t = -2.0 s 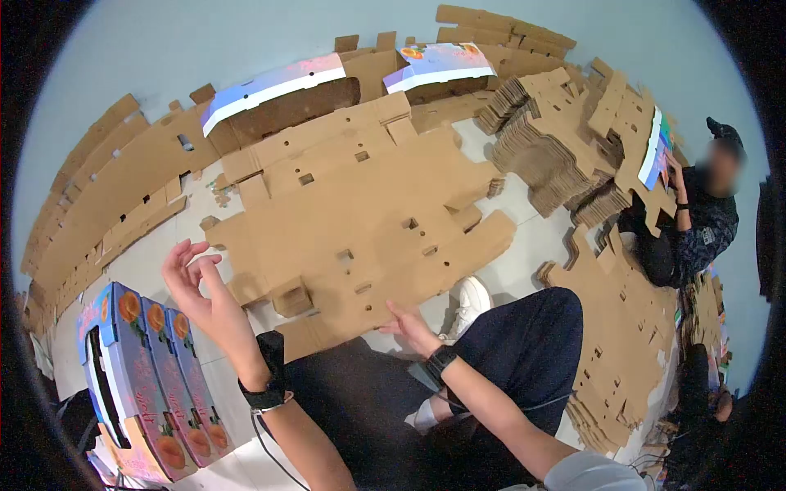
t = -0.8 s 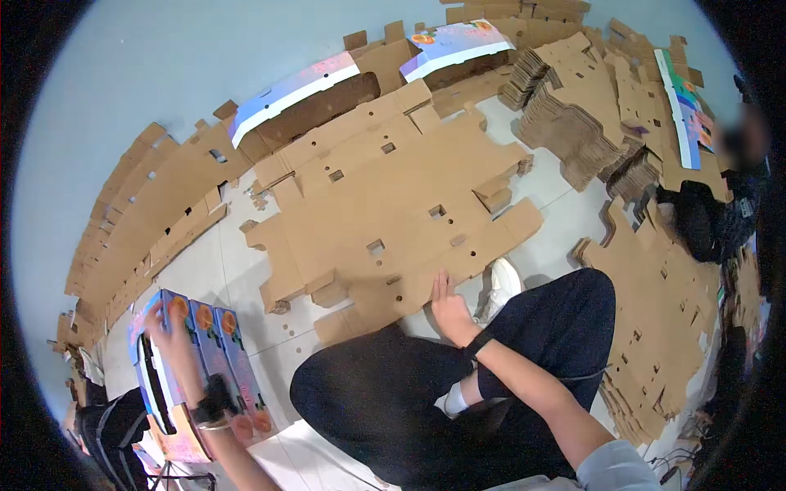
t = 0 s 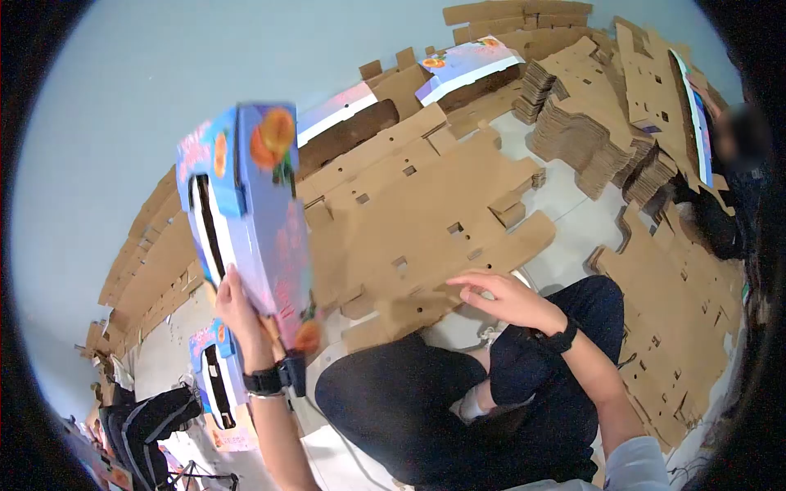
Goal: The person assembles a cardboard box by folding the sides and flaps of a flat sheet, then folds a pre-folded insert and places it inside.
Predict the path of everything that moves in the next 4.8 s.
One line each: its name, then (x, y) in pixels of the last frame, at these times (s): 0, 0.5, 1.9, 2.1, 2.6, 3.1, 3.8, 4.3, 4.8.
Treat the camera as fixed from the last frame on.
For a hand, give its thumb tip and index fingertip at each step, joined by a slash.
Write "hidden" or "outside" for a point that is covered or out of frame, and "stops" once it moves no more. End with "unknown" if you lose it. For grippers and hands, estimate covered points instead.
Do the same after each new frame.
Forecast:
blue peach-print cardboard box: (246, 233) (414, 227) (429, 249) (429, 247) (428, 262) (411, 268) (416, 272) (410, 269) (433, 260)
left hand: (227, 270)/(242, 279) (441, 265)/(430, 260) (459, 277)/(447, 274) (454, 270)/(441, 269) (459, 292)/(443, 288) (462, 294)/(454, 285) (485, 296)/(470, 276) (471, 294)/(456, 271) (466, 290)/(448, 284)
right hand: (465, 300)/(451, 283) (480, 248)/(477, 230) (487, 243)/(489, 257) (489, 243)/(491, 257) (475, 277)/(485, 283) (388, 285)/(395, 275) (369, 299)/(385, 292) (362, 291)/(369, 285) (491, 221)/(501, 201)

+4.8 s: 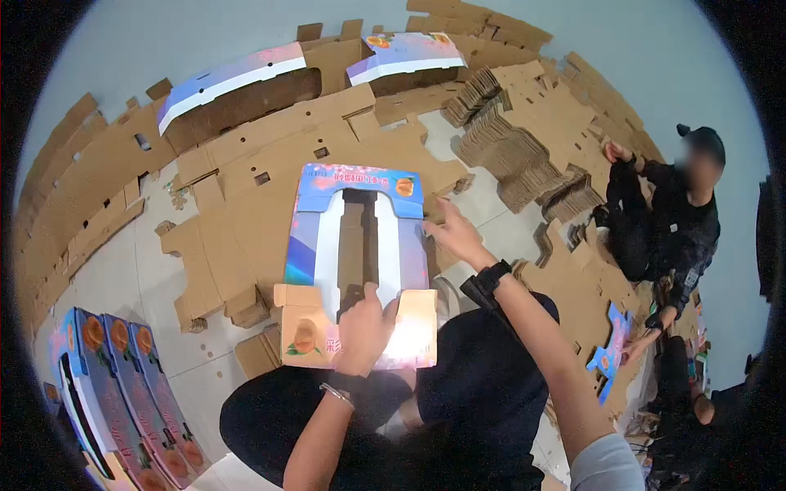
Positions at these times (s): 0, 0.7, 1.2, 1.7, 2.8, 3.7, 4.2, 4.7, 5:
blue peach-print cardboard box: (359, 264) (362, 251) (361, 250) (350, 258) (372, 246) (386, 242) (385, 238) (393, 236) (368, 236)
left hand: (397, 302)/(373, 293) (392, 297)/(370, 284) (395, 297)/(373, 286) (394, 298)/(373, 292) (404, 296)/(386, 293) (412, 297)/(391, 287) (405, 297)/(390, 290) (393, 287)/(385, 267) (327, 291)/(311, 268)
right hand: (427, 224)/(438, 202) (410, 210)/(416, 202) (428, 205)/(432, 195) (317, 212)/(295, 199) (433, 213)/(427, 181) (439, 180)/(445, 167) (435, 224)/(435, 198) (411, 257)/(410, 228) (428, 238)/(426, 220)

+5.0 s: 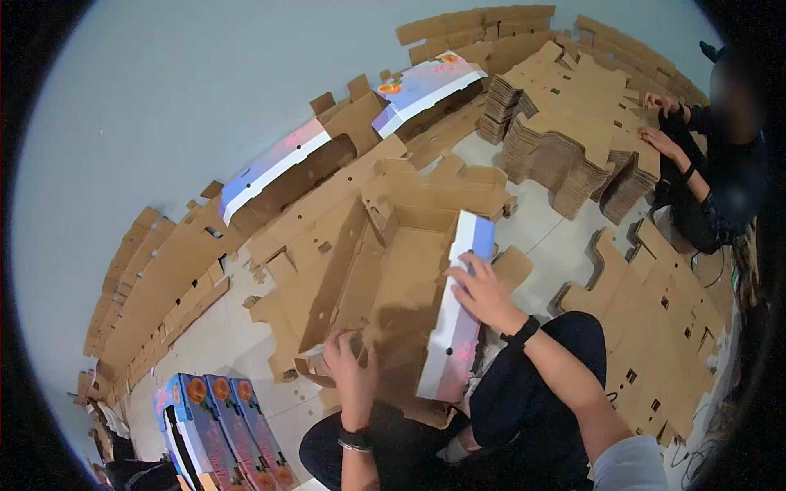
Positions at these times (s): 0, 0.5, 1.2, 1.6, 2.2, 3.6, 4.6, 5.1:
blue peach-print cardboard box: (399, 301) (408, 298) (384, 316) (380, 241) (350, 291) (382, 273) (383, 271) (381, 263)
left hand: (371, 350)/(354, 335) (394, 362)/(377, 347) (306, 370)/(302, 373) (186, 452)/(190, 439) (394, 383)/(380, 362) (362, 392)/(347, 369) (370, 388)/(349, 370) (367, 394)/(347, 364)
right hand: (457, 289)/(453, 273) (506, 258)/(515, 258) (540, 251)/(529, 243) (517, 236)/(514, 197) (425, 332)/(423, 330) (495, 282)/(485, 271) (503, 292)/(483, 270) (496, 292)/(482, 269)

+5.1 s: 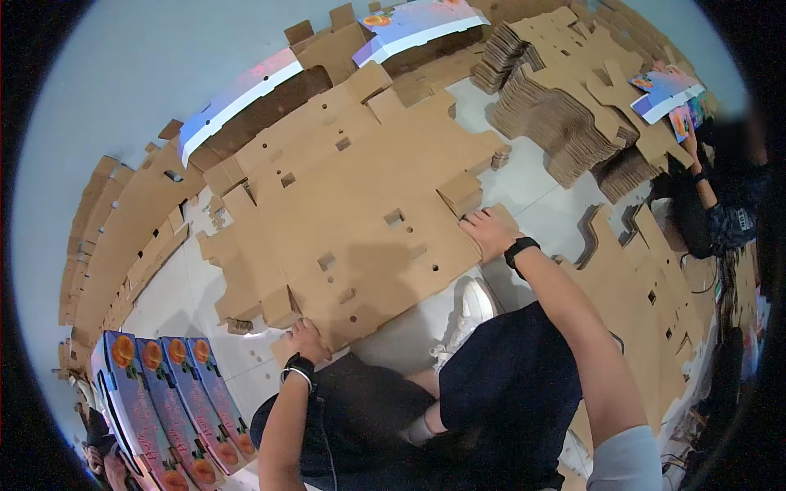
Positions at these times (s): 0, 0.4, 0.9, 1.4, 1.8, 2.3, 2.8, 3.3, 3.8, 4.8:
blue peach-print cardboard box: (346, 211) (261, 257) stops
blue peach-print cardboard box: (129, 411) (129, 411) (131, 417) (101, 343) (303, 205) (354, 259) (358, 264) (381, 261) (387, 264) (396, 267)
left hand: (327, 359)/(306, 324) (297, 335)/(284, 319) (130, 420)/(124, 420) (130, 382)/(110, 373) (320, 294)/(273, 279) (395, 306)/(379, 285) (403, 312)/(384, 281) (411, 313)/(397, 280) (432, 331)/(427, 315) (439, 338)/(429, 307)
right hand: (477, 255)/(463, 228) (475, 293)/(470, 252) (561, 334)/(560, 313) (488, 364)/(481, 332) (404, 325)/(395, 275) (423, 271)/(417, 250) (414, 266)/(423, 267) (424, 268)/(444, 278) (445, 232)/(445, 225) (452, 208)/(456, 192)

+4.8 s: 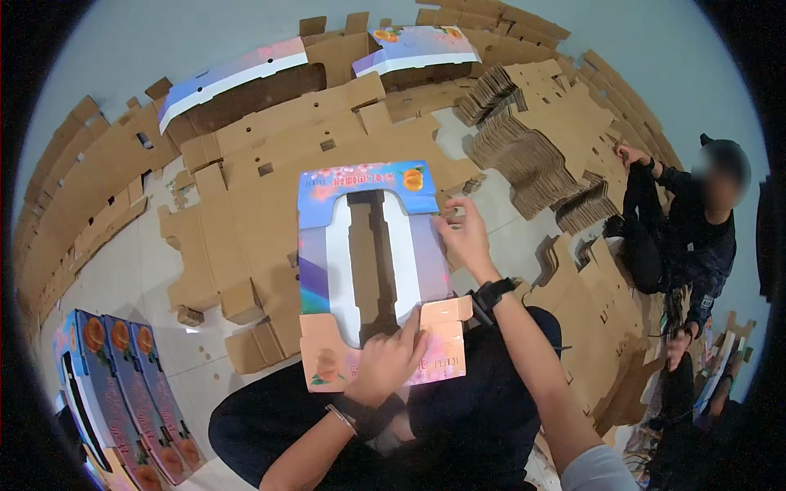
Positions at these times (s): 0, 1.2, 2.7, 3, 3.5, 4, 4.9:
blue peach-print cardboard box: (375, 270) (372, 269) (383, 264) (391, 258) (383, 261) stops
left hand: (425, 337)/(416, 306) (326, 298)/(304, 295) (364, 339)/(363, 285) (363, 332)/(360, 272) (380, 309)/(362, 295) (375, 295)/(363, 291) (335, 399)/(325, 353)
right hand: (441, 217)/(445, 204) (432, 284)/(439, 286) (480, 317)/(469, 306) (459, 359)/(430, 345) (420, 336)/(416, 316) (406, 370)/(402, 367) (476, 326)/(475, 316)

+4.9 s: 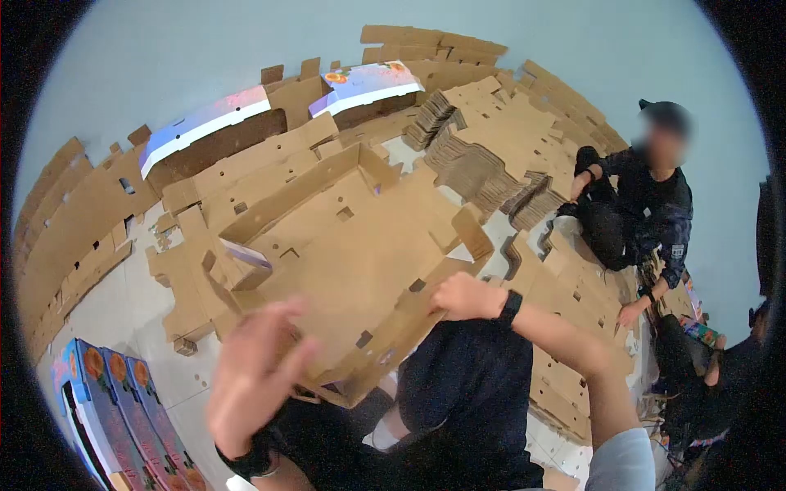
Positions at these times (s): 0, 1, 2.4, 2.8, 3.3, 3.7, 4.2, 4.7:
blue peach-print cardboard box: (350, 270) (290, 255) (306, 233) (303, 237) (306, 231) (302, 236) (302, 236) (296, 240)
left hand: (319, 352)/(308, 317) (181, 334)/(184, 334) (324, 351)/(323, 316) (323, 347)/(312, 305) (319, 343)/(306, 302) (313, 343)/(305, 298) (313, 334)/(306, 313) (295, 344)/(277, 318)
right hand: (440, 312)/(438, 305) (357, 330)/(346, 320) (358, 325)/(339, 298) (373, 314)/(359, 291) (397, 285)/(396, 277) (381, 290)/(364, 269) (376, 296)/(363, 278) (379, 316)/(363, 297)

